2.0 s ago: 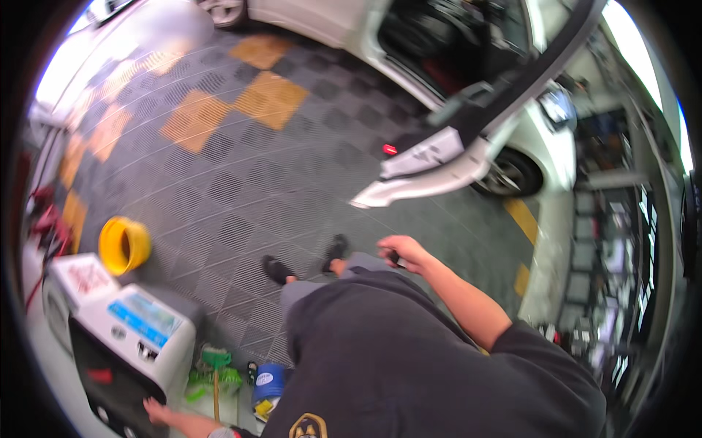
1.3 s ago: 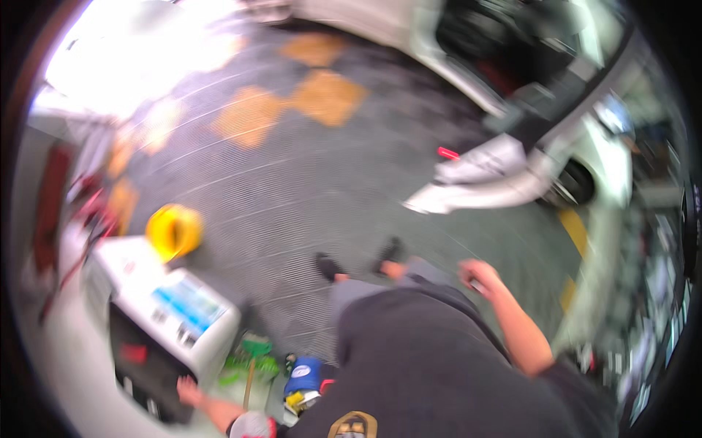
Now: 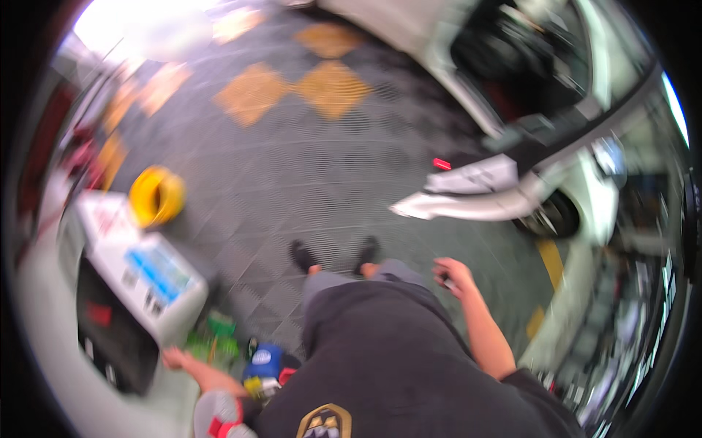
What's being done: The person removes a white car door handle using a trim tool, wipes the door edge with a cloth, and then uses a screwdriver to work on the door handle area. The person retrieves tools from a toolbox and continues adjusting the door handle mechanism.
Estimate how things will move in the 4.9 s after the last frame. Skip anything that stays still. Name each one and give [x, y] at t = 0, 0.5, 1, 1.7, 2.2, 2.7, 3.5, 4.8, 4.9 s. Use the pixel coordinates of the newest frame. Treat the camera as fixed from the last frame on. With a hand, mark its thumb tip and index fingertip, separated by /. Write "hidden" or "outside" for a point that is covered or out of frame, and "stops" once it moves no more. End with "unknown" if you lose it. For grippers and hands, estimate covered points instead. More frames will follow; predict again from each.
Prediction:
white car door handle: hidden [521, 202] [517, 208] [531, 212] [534, 205] [529, 213] [538, 211] [532, 210] [532, 208]
small black lock cylinder cap: [445, 280] [506, 231] [510, 231] [538, 230] [541, 218] [535, 235] [547, 221] [541, 227] [541, 222]
black handle gasket: hidden hidden hidden hidden hidden hidden [497, 257] [522, 216] [520, 221]
left hand: [163, 323]/[165, 323] [428, 243]/[423, 236] [507, 202]/[475, 215] [503, 205]/[487, 208] [501, 207]/[494, 208] [503, 235]/[504, 242] [497, 253]/[494, 260] [522, 209]/[523, 207] [524, 201]/[520, 206]
right hand: [438, 259]/[435, 261] [523, 213]/[507, 211] [517, 207]/[507, 212] [531, 221]/[527, 223] [537, 218]/[536, 220] [530, 224]/[530, 230] [546, 221]/[543, 224] [536, 224]/[532, 224] [537, 220]/[532, 219]

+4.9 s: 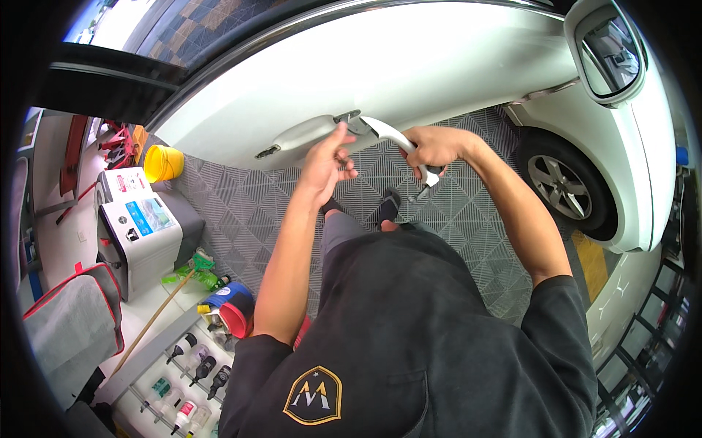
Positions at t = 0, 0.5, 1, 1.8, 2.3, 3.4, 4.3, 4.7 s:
white car door handle: [401, 142] [387, 161] [392, 191] [432, 198] [419, 194] [424, 184] stops
small black lock cylinder cap: [434, 170] [417, 200] [399, 228] [431, 234] [423, 228] [425, 219] stops
black handle gasket: [342, 164] [332, 142] [320, 148] [323, 137] [329, 134] hidden hidden hidden
left hand: [342, 130]/[350, 140] [356, 125]/[354, 134] [344, 135]/[334, 130] [336, 117]/[329, 121] [342, 116]/[333, 120] [336, 112]/[338, 117] [346, 118]/[348, 123] [342, 116]/[344, 122]
right hand: [412, 164]/[411, 163] [388, 186]/[394, 185] [383, 208]/[381, 210] [420, 212]/[417, 215] [410, 207]/[408, 210] [412, 195]/[408, 199] stops

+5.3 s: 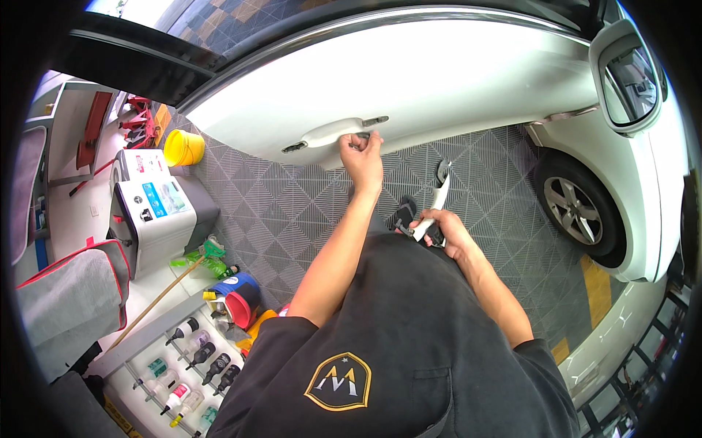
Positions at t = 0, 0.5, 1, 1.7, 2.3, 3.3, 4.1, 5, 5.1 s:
white car door handle: [437, 201] [445, 219] [442, 259] [411, 271] [395, 266] [249, 209] [224, 51] [419, 33] [438, 81]
small black lock cylinder cap: [435, 233] [438, 247] [426, 273] [398, 279] [379, 277] [248, 235] [217, 84] outside outside
black handle gasket: [361, 138] [348, 157] hidden hidden hidden hidden hidden hidden hidden
left hand: [372, 131]/[361, 138] [363, 143]/[354, 144] [341, 218]/[339, 221] [364, 172]/[362, 166] [370, 228]/[370, 229] [227, 234]/[235, 244] [220, 86]/[223, 86] outside outside
right hand: [425, 212]/[420, 217] [434, 226]/[430, 229] [432, 256]/[427, 256] [404, 270]/[401, 272] [389, 265]/[384, 264] [240, 215]/[238, 220] [215, 58]/[217, 58] [411, 34]/[419, 43] [430, 76]/[431, 86]

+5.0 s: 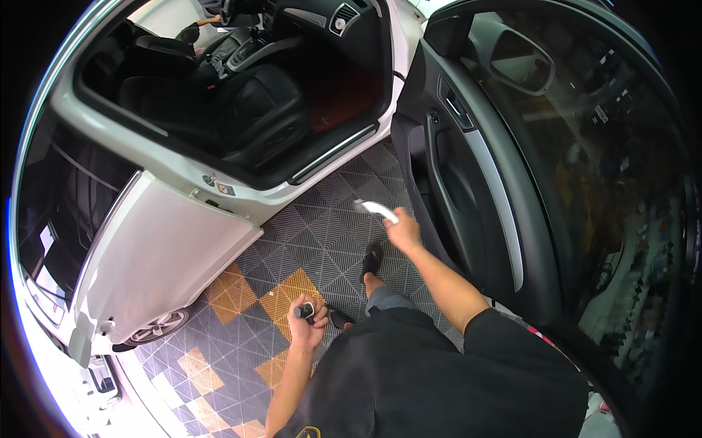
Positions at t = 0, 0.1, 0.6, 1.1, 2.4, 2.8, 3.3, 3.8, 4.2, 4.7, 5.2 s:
white car door handle: [381, 210] [423, 205] [436, 233] hidden hidden hidden hidden hidden hidden hidden hidden
small black lock cylinder cap: [306, 311] [308, 293] [402, 211] hidden hidden hidden hidden hidden hidden hidden hidden
white front car door: [505, 175] [505, 175] [505, 175] [505, 175] [533, 211] [533, 227] [532, 176] stops
left hand: [300, 296]/[308, 308] [304, 276]/[311, 289] [408, 213]/[402, 210] [426, 194]/[429, 183] [290, 272]/[294, 263] [234, 295]/[231, 295] [283, 267]/[284, 271] [382, 301]/[380, 298] [365, 316]/[363, 314] [411, 303]/[411, 301] [478, 376]/[475, 372]
right hand: [385, 219]/[393, 213] [421, 211]/[425, 212] [458, 248]/[451, 250] [435, 282]/[441, 276] [561, 333]/[589, 333] [564, 364]/[582, 360] [265, 407]/[266, 407] [339, 387]/[336, 387] [389, 424]/[388, 423] outside [404, 418]/[400, 414]

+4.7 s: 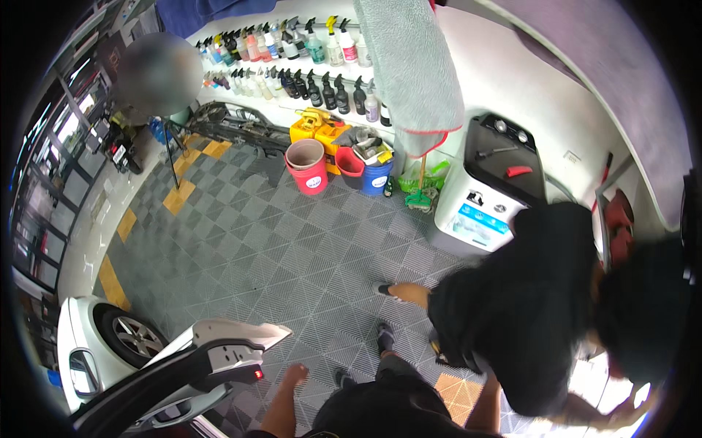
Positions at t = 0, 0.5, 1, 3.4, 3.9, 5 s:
left hand: [305, 373]/[304, 372] [347, 277]/[347, 278] [213, 240]/[216, 244] [90, 220]/[91, 220] [93, 211]/[94, 213] [91, 182]/[92, 183]
right hand: [453, 324]/[454, 321] [430, 322]/[428, 324] [362, 202]/[362, 206] [127, 184]/[129, 185] [99, 166]/[99, 167] [99, 142]/[100, 142]

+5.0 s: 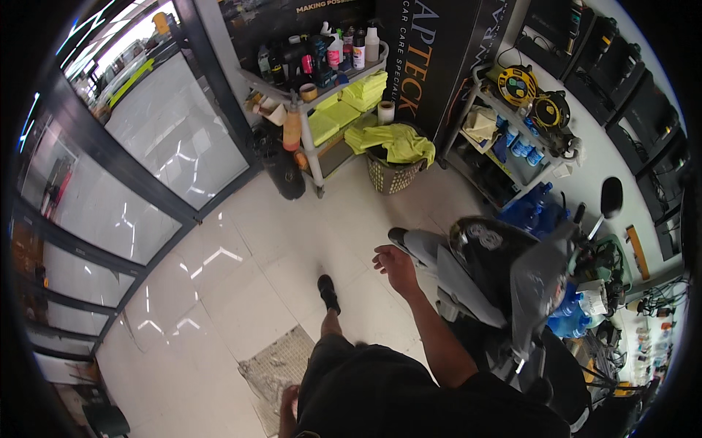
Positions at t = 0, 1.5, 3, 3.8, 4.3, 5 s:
yellow microfiber cloth: hidden [391, 160] [348, 352] outside outside hidden
left hand: [296, 383]/[299, 383] [254, 187]/[257, 193] [357, 337]/[347, 347] outside outside outside
right hand: [381, 255]/[374, 251] [387, 164]/[395, 167] [371, 384]/[367, 376] outside outside outside

